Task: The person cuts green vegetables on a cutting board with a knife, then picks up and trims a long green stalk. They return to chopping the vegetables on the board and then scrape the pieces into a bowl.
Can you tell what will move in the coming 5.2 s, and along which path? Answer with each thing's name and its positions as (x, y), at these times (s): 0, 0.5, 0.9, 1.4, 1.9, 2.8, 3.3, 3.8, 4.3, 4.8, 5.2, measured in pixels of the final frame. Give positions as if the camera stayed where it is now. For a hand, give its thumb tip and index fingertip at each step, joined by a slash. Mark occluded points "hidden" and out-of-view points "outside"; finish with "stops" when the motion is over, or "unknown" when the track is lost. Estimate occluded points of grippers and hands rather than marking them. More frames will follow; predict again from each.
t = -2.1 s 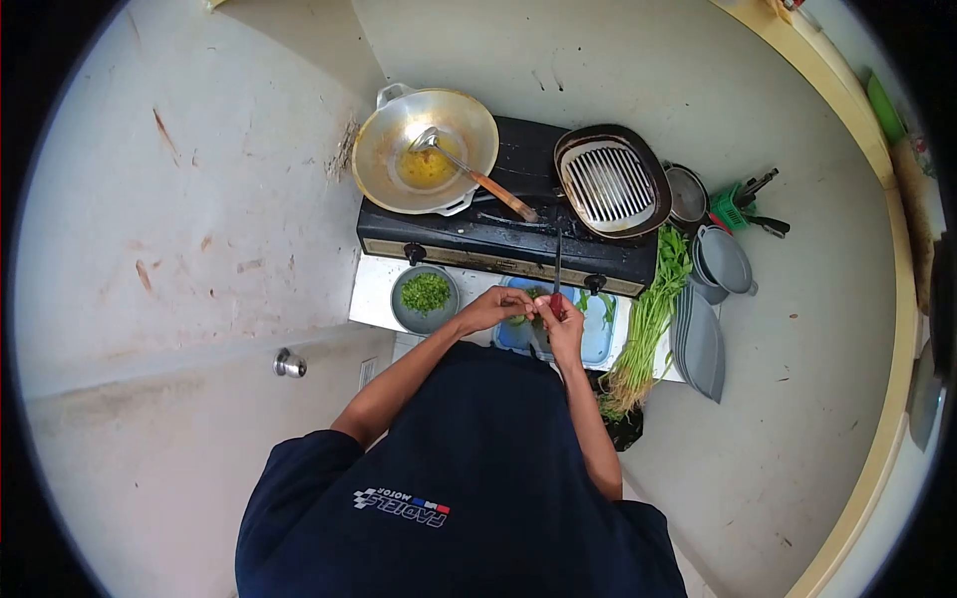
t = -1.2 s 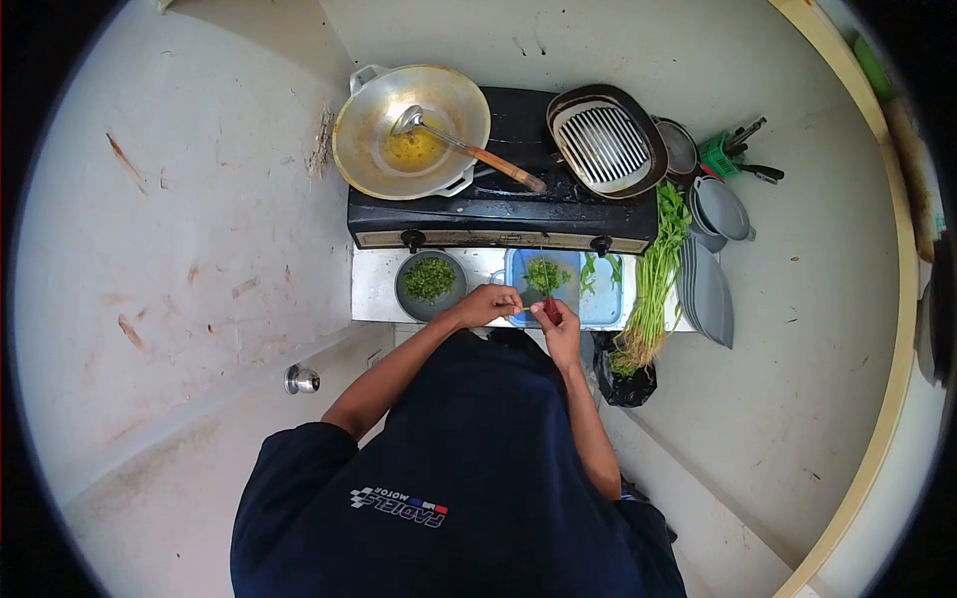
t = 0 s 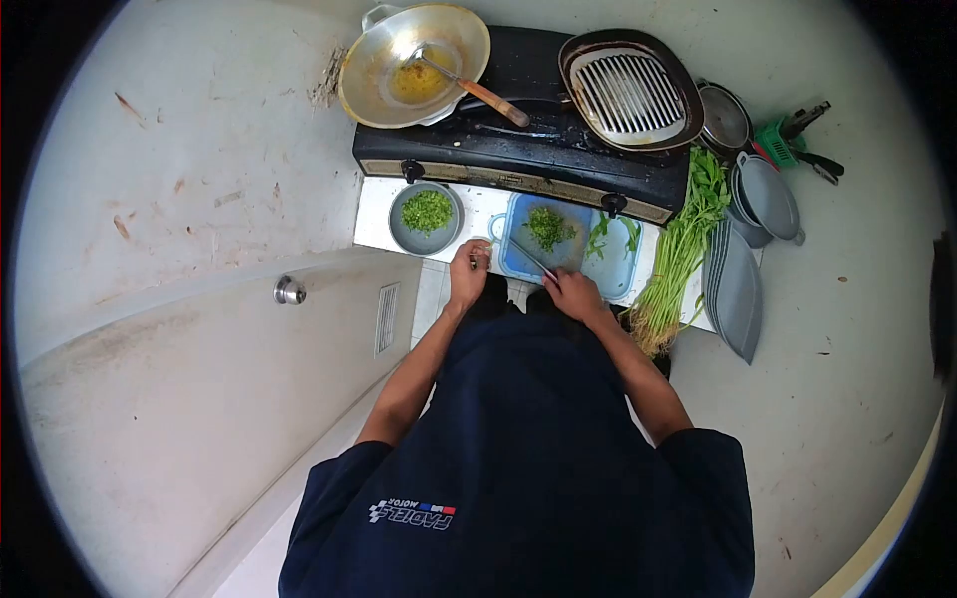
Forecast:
short green stalk pieces: (474, 263) (486, 263) (513, 251) (518, 248) (518, 248) (517, 248) stops
left hand: (487, 254)/(488, 244) (496, 259)/(500, 248) (509, 254)/(515, 244) (512, 255)/(521, 245) (512, 255)/(520, 245) (513, 254)/(519, 246) (513, 255)/(518, 248) stops

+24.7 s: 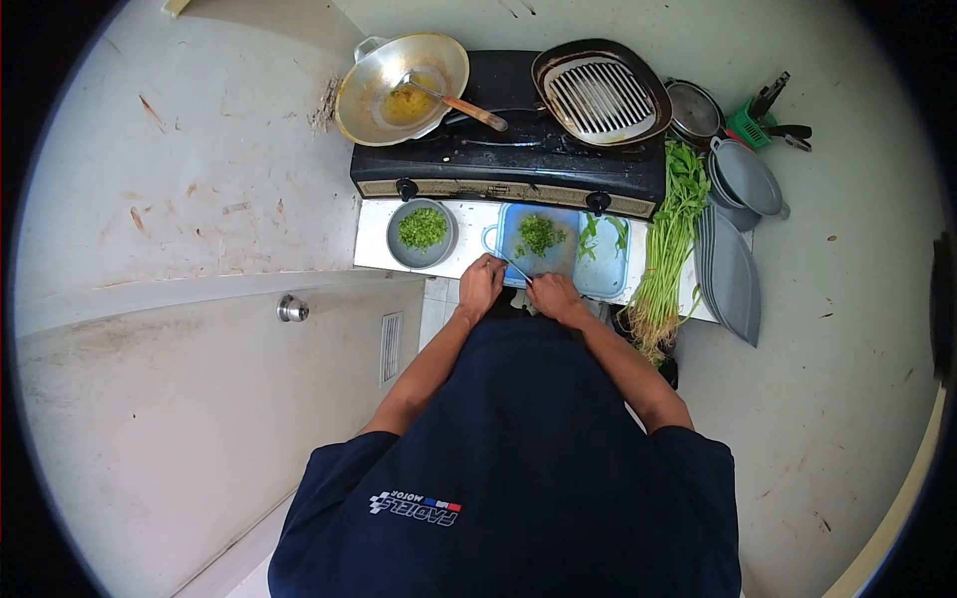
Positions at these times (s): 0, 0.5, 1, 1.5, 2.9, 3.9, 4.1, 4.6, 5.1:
red-handled knife: (519, 269) (524, 266) (530, 256) (524, 264) (523, 260) (521, 259) (521, 258) (516, 260) (524, 248)
short green stalk pieces: (505, 265) (506, 265) (513, 254) (511, 257) (512, 258) (508, 251) (507, 249) (507, 249) (512, 240)
left hand: (501, 270)/(504, 266) (501, 270)/(504, 267) (508, 258)/(510, 256) (509, 259)/(511, 257) (509, 259)/(510, 257) (505, 258)/(505, 254) (505, 259)/(505, 255) (505, 259)/(504, 255) (507, 249)/(507, 246)

